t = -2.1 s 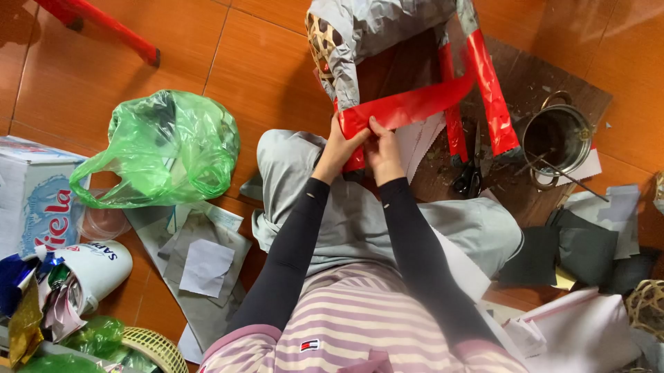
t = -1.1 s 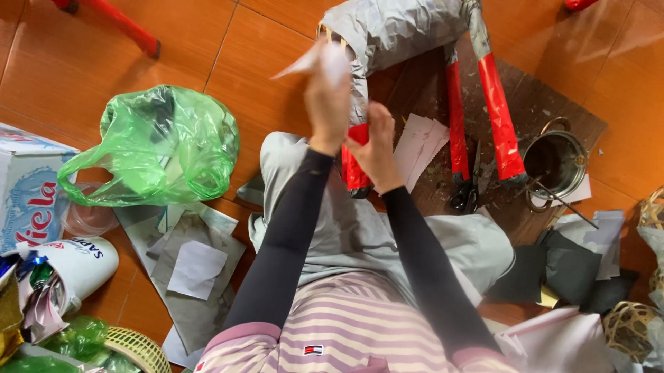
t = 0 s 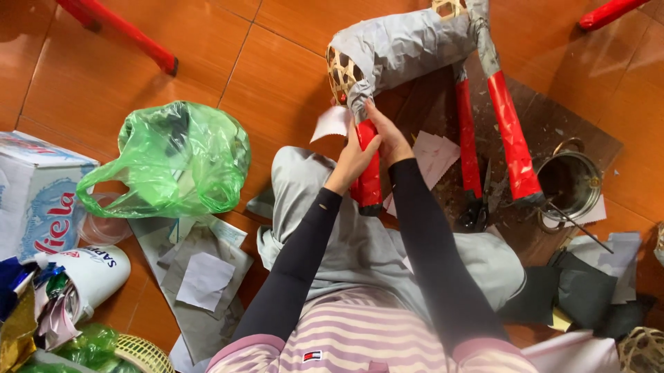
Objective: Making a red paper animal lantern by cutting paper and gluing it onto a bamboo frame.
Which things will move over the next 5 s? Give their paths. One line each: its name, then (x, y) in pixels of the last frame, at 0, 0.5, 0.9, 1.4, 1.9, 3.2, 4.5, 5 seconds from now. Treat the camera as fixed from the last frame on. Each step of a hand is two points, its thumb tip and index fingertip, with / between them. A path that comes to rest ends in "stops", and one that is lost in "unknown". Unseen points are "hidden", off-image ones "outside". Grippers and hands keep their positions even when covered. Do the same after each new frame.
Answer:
bamboo animal lantern frame with red legs: (410, 78) (411, 74) (420, 78) (414, 78) (425, 62) (395, 76) stops
red paper strip with white back: (337, 122) (354, 80) (354, 106) (355, 106) hidden hidden hidden hidden
long red paper strip with white back: (470, 301) (470, 301) (470, 301) (470, 301) (470, 301) (470, 301) (475, 309) (520, 325)
left hand: (379, 139)/(351, 112) (384, 110)/(367, 75) (354, 90)/(372, 55) (368, 88)/(367, 54) (344, 129)/(313, 103) (361, 258)/(341, 209) (500, 284)/(502, 266) (475, 306)/(474, 298)
right hand: (368, 101)/(354, 105) (374, 105)/(356, 106) (372, 131)/(361, 128) (371, 132)/(362, 127) (370, 130)/(386, 94) (407, 184)/(406, 159) (404, 230)/(415, 212) (506, 293)/(509, 286)

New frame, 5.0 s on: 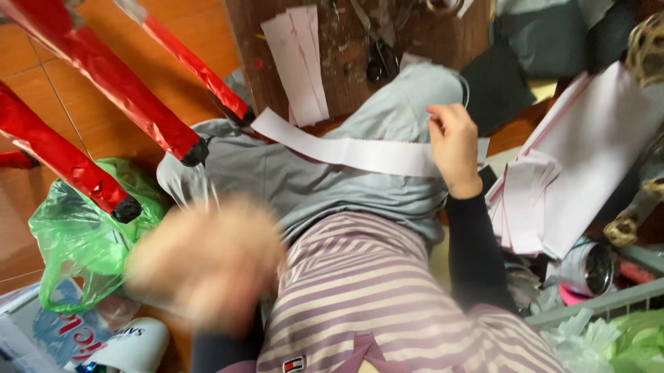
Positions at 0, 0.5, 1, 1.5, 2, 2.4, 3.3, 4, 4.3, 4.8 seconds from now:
long red paper strip with white back: (358, 153) (375, 159) (379, 158) (381, 166) (369, 172) (375, 130) (343, 161) (304, 72) (317, 45) (315, 50)
torn red paper strip with white back: hidden hidden hidden hidden (470, 167) (492, 146) (383, 121) (314, 75) (325, 46) (326, 52)
thin glue brush stick: (439, 6) (439, 6) (439, 6) (439, 6) (439, 6) (439, 6) (439, 6) (439, 6) outside (432, 21)
left hand: (295, 175)/(294, 167) (355, 147)/(357, 130) (386, 156)/(381, 154) (381, 158)/(377, 151) (357, 165)/(357, 163) (336, 129)/(360, 133) (345, 145)/(344, 119) (329, 127)/(326, 114) (316, 115)/(312, 106) (313, 118)/(308, 112)
right hand: (430, 119)/(429, 109) (399, 152)/(405, 144) (392, 151)/(395, 145) (382, 150)/(377, 149) (381, 131)/(383, 143) (312, 207)/(317, 198) (295, 279)/(294, 267) (315, 43)/(304, 40) (403, 1)/outside (426, 56)/(435, 36)

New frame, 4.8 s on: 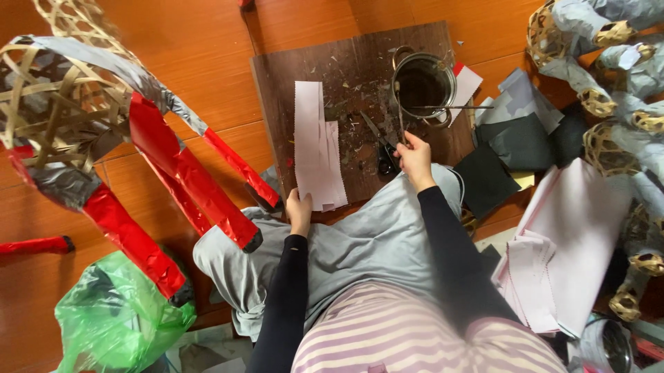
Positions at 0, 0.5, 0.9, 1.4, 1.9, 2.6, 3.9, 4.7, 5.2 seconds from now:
long red paper strip with white back: (309, 140) (307, 147) (307, 153) (300, 145) (299, 144) (312, 195) (273, 212) (155, 195) (112, 167)
torn red paper strip with white back: (316, 143) (310, 129) (283, 134) stops
thin glue brush stick: (400, 119) (361, 128) (296, 112) (322, 202) (341, 214) (295, 158) (385, 138) stops
left hand: (308, 192)/(304, 187) (315, 192)/(314, 190) (316, 199)/(315, 194) (309, 194)/(316, 193) (298, 183)/(309, 179) (318, 233)/(332, 228) (214, 217)/(252, 176) (147, 253)/(148, 255) (47, 248)/(48, 249)
right hand: (399, 143)/(405, 128) (371, 140)/(363, 140) (313, 123)/(316, 124) (350, 221)/(341, 211) (362, 232)/(354, 219) (320, 175)/(312, 162) (345, 258)/(342, 257) (136, 166)/(132, 162) (144, 93)/(138, 95)

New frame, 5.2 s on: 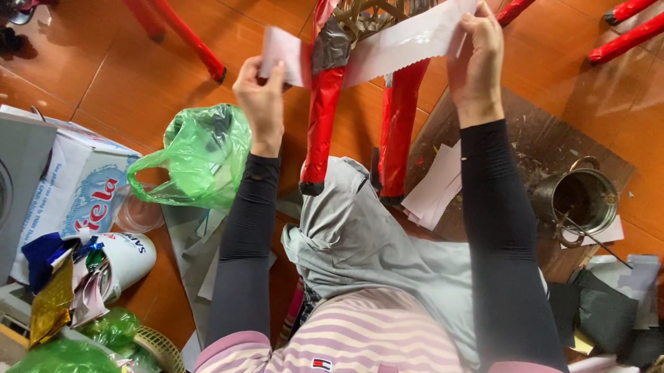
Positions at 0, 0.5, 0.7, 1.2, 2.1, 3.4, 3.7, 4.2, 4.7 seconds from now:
bamboo animal lantern frame with red legs: (363, 57) (363, 57) (363, 57) (363, 57) (370, 35) (372, 58) stops
long red paper strip with white back: (384, 50) (376, 47) (382, 47) (386, 74) (333, 16) (326, 56) stops
left hand: (274, 59)/(272, 60) (347, 33)/(340, 38) (350, 37)/(345, 43) (342, 50)/(344, 47) (319, 8)/(325, 6) (312, 33)/(322, 31) (315, 25)/(307, 16) (314, 39)/(329, 23) (298, 32)/(312, 14)
right hand: (466, 21)/(463, 18) (422, 28)/(414, 28) (421, 33)/(419, 34) (427, 72)/(429, 77) (374, 28)/(371, 8) (348, 51)/outside (348, 54)/(371, 4) (348, 54)/(372, 4) (347, 55)/outside

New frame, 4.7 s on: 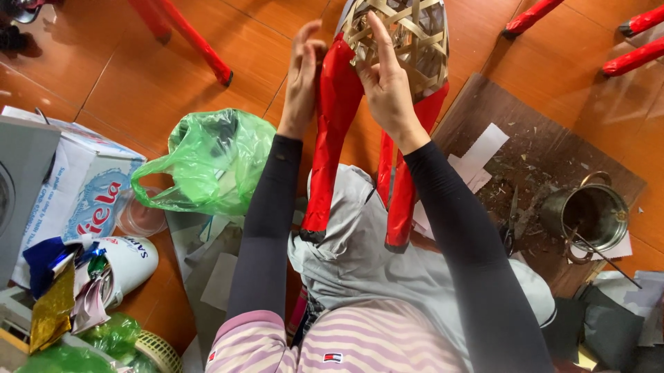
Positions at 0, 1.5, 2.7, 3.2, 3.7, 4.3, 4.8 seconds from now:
torn red paper strip with white back: (477, 155) (477, 155) (471, 174) (460, 187) (449, 181) (456, 180) (483, 199)
thin glue brush stick: (569, 240) hidden (598, 241) (510, 188) (466, 212) (497, 283) (605, 250)
left hand: (310, 46)/(324, 28) (334, 245)/(338, 248) (425, 214)/(426, 204) (419, 226)/(427, 220) (414, 225)/(420, 225) (421, 206)/(431, 209) (453, 196)/(469, 199)
right hand: (358, 70)/(378, 15) (478, 187)/(489, 181) (542, 249)/(540, 239) (486, 208)/(489, 195) (448, 246)/(447, 229) (475, 310)/(473, 294) (479, 230)/(482, 224)

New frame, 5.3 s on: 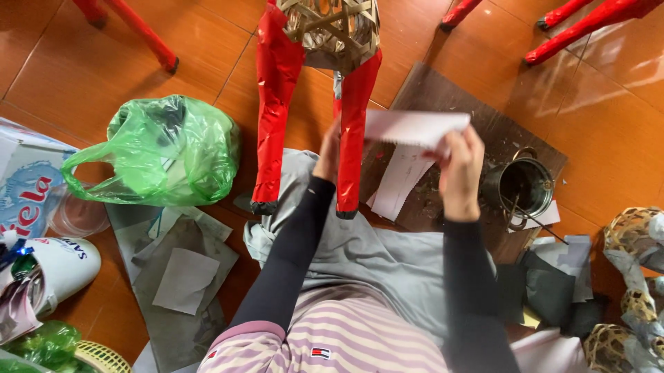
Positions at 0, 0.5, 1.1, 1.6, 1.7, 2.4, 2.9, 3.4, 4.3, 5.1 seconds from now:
bamboo animal lantern frame with red legs: (322, 57) (322, 57) (322, 57) (346, 49) (341, 50) (350, 53) (347, 49) (341, 43) (352, 33) (344, 40)
torn red paper strip with white back: (410, 127) (390, 93) (390, 89) (355, 88) (354, 87) (352, 91) (340, 84) (390, 71) (372, 70) (366, 77)
left hand: (339, 118)/(360, 115) (310, 78)/(333, 75) (316, 74)/(337, 72) (346, 88)/(352, 85) (342, 102)/(347, 112) (327, 89)/(345, 74) (333, 82)/(346, 72) (355, 96)/(379, 48) (378, 99)/(369, 41) (377, 101)/(365, 47)
right hand: (450, 132)/(441, 124) (435, 90)/(425, 92) (442, 91)/(433, 105) (381, 81)/(377, 101) (379, 69)/(373, 85) (357, 117)/(348, 91) (361, 89)/(363, 96) (372, 90)/(379, 73) (380, 56)/(378, 56) (387, 48)/(370, 57)

